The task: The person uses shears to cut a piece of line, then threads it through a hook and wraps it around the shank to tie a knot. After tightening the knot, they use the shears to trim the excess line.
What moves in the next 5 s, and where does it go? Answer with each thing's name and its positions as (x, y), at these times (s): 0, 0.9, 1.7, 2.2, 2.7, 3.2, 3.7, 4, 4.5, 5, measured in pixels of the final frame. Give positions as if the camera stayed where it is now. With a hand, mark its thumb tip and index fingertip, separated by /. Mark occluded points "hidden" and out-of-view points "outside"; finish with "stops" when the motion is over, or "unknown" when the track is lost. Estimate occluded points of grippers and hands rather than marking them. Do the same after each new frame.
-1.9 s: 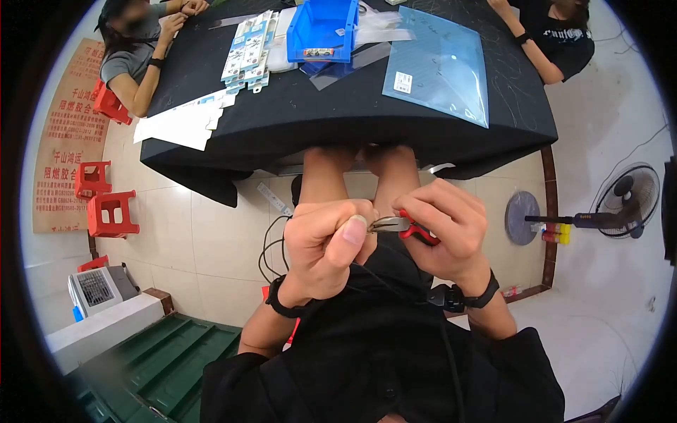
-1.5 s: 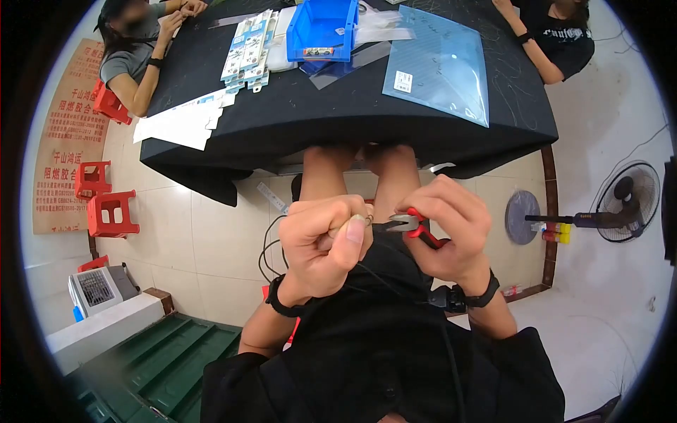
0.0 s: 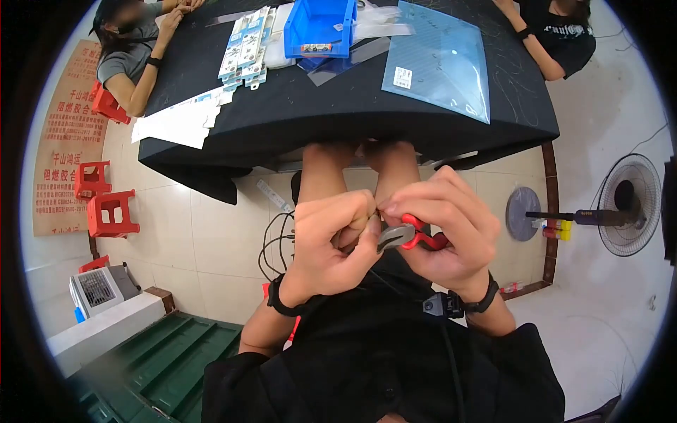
red-handled pliers: (411, 234) (409, 214) (406, 212) (406, 213) (415, 205) (490, 160) (414, 220) (414, 221) (423, 185) (417, 180)
fishing hook with line: (378, 214) (378, 208) (377, 210) (375, 210) (387, 204) (328, 204) (348, 215) (348, 214) (352, 194) (362, 190)
left hand: (371, 221)/(343, 235) (374, 217)/(349, 226) (377, 218)/(341, 231) (374, 220)/(342, 228) (377, 214)/(343, 234) (328, 207)/(305, 239) (320, 197)/(307, 223) (319, 202)/(309, 226) (315, 197)/(317, 235) (333, 191)/(326, 235)
right hand: (394, 225)/(402, 206) (387, 212)/(398, 194) (399, 222)/(396, 199) (401, 223)/(396, 197) (405, 216)/(398, 189) (468, 160)/(467, 159) (370, 223)/(388, 206) (363, 222)/(382, 204) (374, 195)/(391, 173) (375, 190)/(390, 173)

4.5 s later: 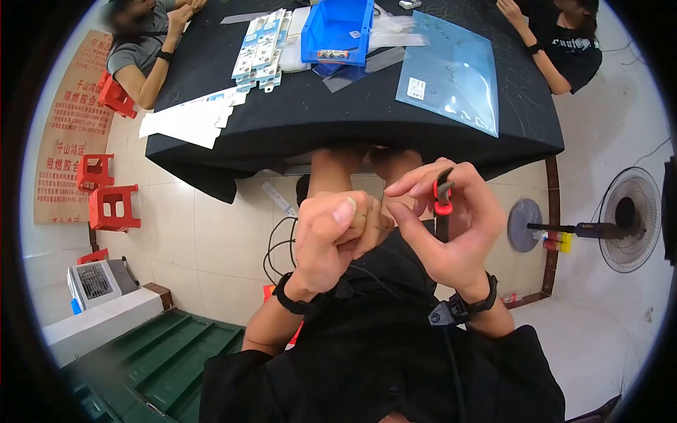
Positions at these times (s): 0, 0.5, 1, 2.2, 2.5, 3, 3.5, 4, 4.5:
red-handled pliers: (442, 199) (435, 194) (441, 190) (428, 195) (438, 175) (429, 165) (428, 155) (429, 72) (423, 78)
fishing hook with line: (376, 204) (383, 200) (397, 195) (383, 195) (396, 200) (394, 184) (395, 171) (362, 137) (336, 114)
left hand: (341, 206)/(337, 243) (358, 200)/(345, 243) (383, 199)/(364, 223) (367, 187)/(361, 221) (382, 196)/(377, 207) (385, 177)/(379, 178) (387, 170)/(381, 174) (360, 135)/(359, 146) (337, 110)/(338, 122)
right hand: (395, 206)/(414, 186) (395, 201)/(411, 186) (407, 193)/(424, 180) (398, 207)/(414, 187) (408, 202)/(422, 183) (399, 187)/(412, 172) (400, 165)/(412, 154) (428, 75)/(433, 61) (399, 17)/(402, 13)

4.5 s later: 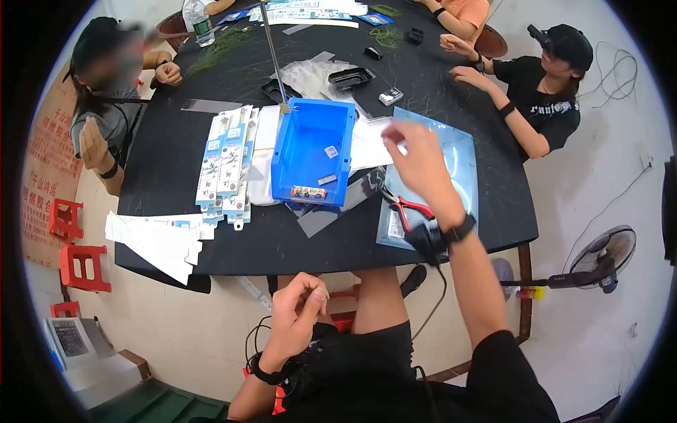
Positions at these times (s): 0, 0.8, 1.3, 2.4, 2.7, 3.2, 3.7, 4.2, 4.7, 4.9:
black scissors: (362, 112) (384, 88) (418, 280) (376, 359) (388, 360) (387, 366) (390, 360) (429, 368) (436, 386) (439, 384)
fishing hook with line: (320, 291) (314, 286) (321, 301) (347, 324) (310, 320) (355, 345) (359, 348) (381, 376) (390, 379) (387, 369)
left hand: (322, 289)/(323, 298) (311, 286)/(314, 294) (321, 305)/(329, 314) (344, 325)/(360, 335) (309, 321)/(325, 328) (348, 347)/(356, 355) (359, 355)/(363, 355) (378, 380)/(374, 382) (385, 377)/(381, 379) (384, 373)/(379, 368)
right hand: (386, 143)/(389, 135) (397, 88)/(401, 82) (433, 277)/(434, 279) (369, 377)/(390, 359) (384, 377)/(409, 361) (379, 392)/(408, 356) (384, 383)/(411, 351) (390, 397)/(397, 374) (394, 385)/(414, 374) (397, 381)/(419, 371)

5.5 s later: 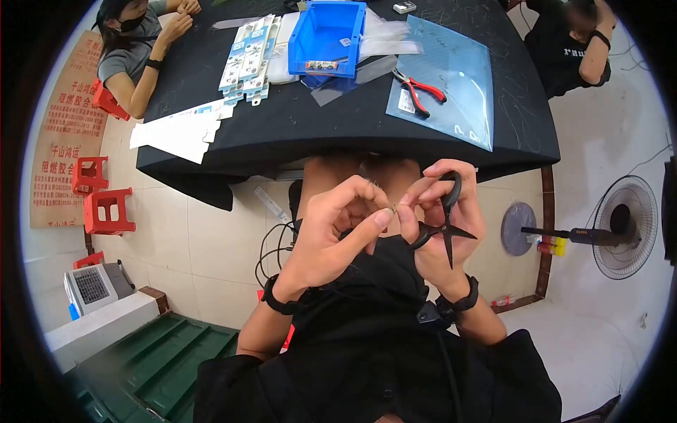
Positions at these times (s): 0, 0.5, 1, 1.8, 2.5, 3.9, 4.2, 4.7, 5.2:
black scissors: (445, 222) (446, 214) (421, 216) (404, 219) (398, 220) (401, 220) (399, 221) (408, 225) (400, 231)
fishing hook with line: (390, 207) (389, 205) (376, 193) (389, 212) (385, 212) (385, 211) (387, 210) (382, 211) (390, 217)
left hand: (387, 216)/(383, 209) (385, 215)/(382, 211) (372, 202)/(373, 201) (382, 221)/(384, 218) (381, 222)/(375, 219) (380, 218)/(372, 217) (382, 219)/(374, 217) (376, 214)/(371, 213) (384, 223)/(378, 221)
right hand: (397, 209)/(420, 193) (396, 205)/(419, 189) (387, 228)/(414, 209) (385, 224)/(409, 206) (379, 223)/(401, 210) (368, 242)/(378, 215) (368, 247)/(379, 216) (385, 250)/(396, 239) (377, 262)/(376, 233)

